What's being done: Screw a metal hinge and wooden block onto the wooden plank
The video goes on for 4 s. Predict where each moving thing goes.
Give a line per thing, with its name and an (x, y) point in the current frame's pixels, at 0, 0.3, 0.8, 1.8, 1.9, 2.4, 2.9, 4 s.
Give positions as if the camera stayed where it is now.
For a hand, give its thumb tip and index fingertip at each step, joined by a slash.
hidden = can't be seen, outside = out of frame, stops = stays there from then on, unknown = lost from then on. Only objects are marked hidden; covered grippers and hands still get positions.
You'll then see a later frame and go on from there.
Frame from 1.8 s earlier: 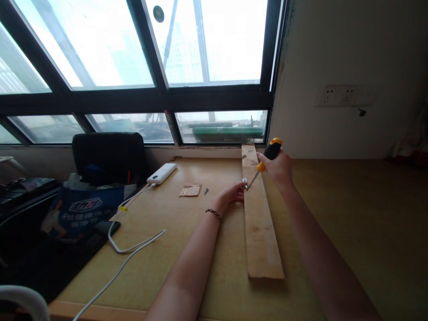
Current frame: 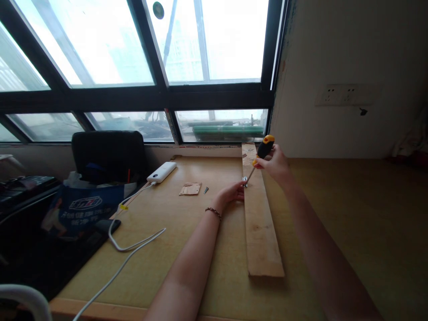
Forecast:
yellow and black screwdriver: (259, 158) (260, 159) (259, 158) (280, 195) (280, 195) (280, 197) (278, 188) (278, 188)
left hand: (247, 182)/(250, 188) (247, 182)/(250, 187) (246, 182)/(249, 187) (248, 183)/(248, 186) (248, 183)/(248, 186) (247, 183)/(249, 183) (248, 183)/(248, 181) (246, 180)/(245, 178)
right hand: (254, 158)/(264, 149) (252, 157)/(264, 153) (252, 157)/(266, 151) (272, 184)/(277, 183) (273, 187)/(278, 184) (272, 190)/(278, 188) (251, 174)/(261, 167) (248, 180)/(262, 173)

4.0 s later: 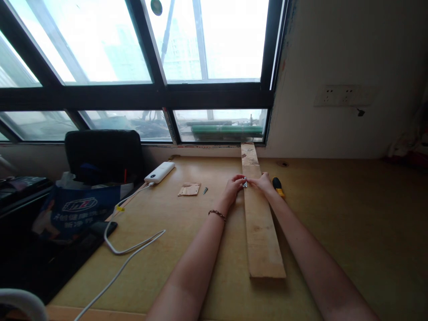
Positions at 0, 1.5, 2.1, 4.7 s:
left hand: (246, 181)/(245, 178) (246, 179)/(246, 176) (247, 179)/(247, 177) (248, 187)/(244, 187)
right hand: (248, 180)/(262, 173) (247, 181)/(258, 172) (248, 181)/(258, 172) (247, 182)/(254, 179)

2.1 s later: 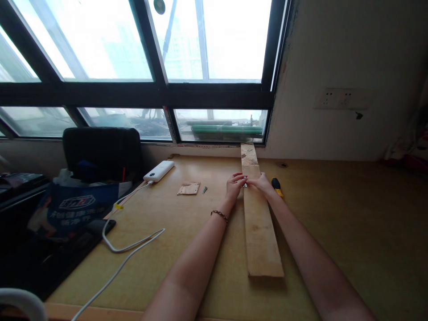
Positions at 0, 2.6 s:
left hand: (246, 179)/(246, 177) (248, 187)/(243, 187)

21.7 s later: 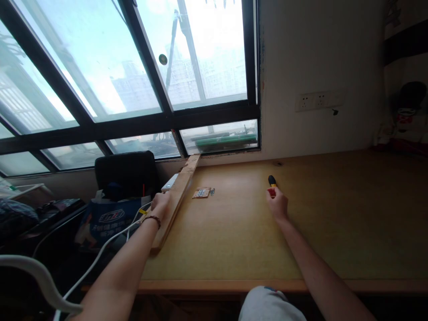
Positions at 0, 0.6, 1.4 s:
yellow and black screwdriver: (274, 188) (276, 190) (226, 187)
right hand: (266, 192)/(267, 191) (275, 198)/(275, 198) (276, 192)/(267, 196)

